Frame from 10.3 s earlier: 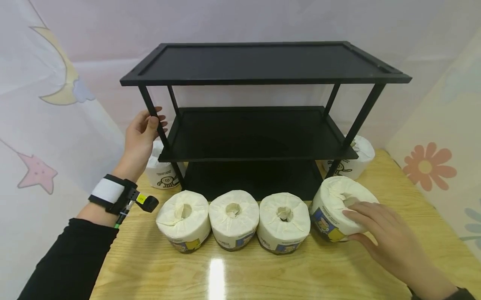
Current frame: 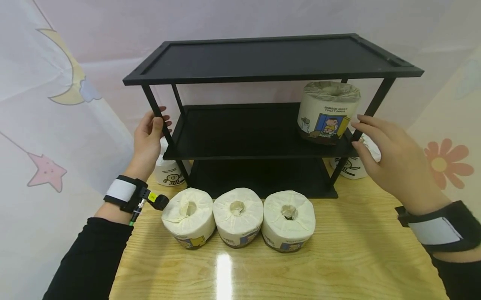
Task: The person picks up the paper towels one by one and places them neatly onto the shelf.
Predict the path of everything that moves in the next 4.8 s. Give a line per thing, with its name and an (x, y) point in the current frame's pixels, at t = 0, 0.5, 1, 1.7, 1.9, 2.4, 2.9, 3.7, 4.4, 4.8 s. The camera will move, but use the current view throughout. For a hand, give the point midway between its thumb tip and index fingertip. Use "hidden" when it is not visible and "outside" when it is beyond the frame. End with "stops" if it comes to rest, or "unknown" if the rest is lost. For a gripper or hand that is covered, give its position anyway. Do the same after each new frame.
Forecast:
cream-wrapped paper roll with cartoon print: (289, 221) (289, 221) (289, 221) (289, 221) (289, 221) (287, 221) (287, 221) (288, 220) (300, 212) (304, 210)
right hand: (359, 133) (348, 163) (326, 192) (300, 224) (297, 229) (292, 236) (293, 236) (295, 233) (306, 223) (310, 221)

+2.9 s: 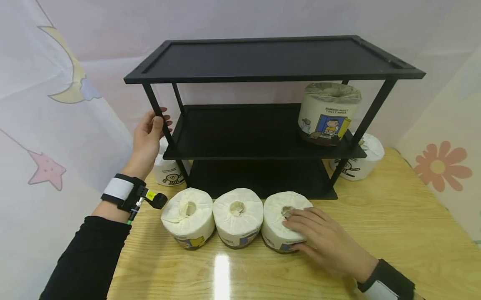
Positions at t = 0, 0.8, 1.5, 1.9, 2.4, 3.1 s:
cream-wrapped paper roll with cartoon print: (287, 222) (288, 221) (300, 212) (305, 210) (306, 200) (292, 177)
right hand: (294, 236) (295, 234) (307, 224) (311, 222) (316, 215) (302, 189)

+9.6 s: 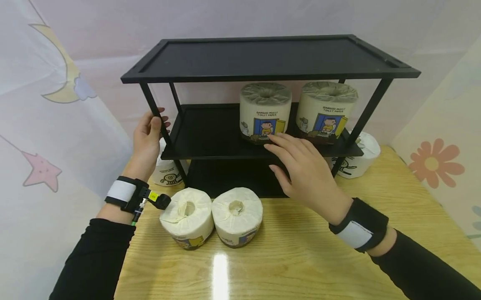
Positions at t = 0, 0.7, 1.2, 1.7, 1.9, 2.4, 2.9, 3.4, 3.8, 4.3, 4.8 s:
right hand: (274, 155) (302, 179) (336, 172) (375, 148) (381, 144) (373, 146) (359, 150) (352, 155) (350, 154) (351, 154) (360, 154)

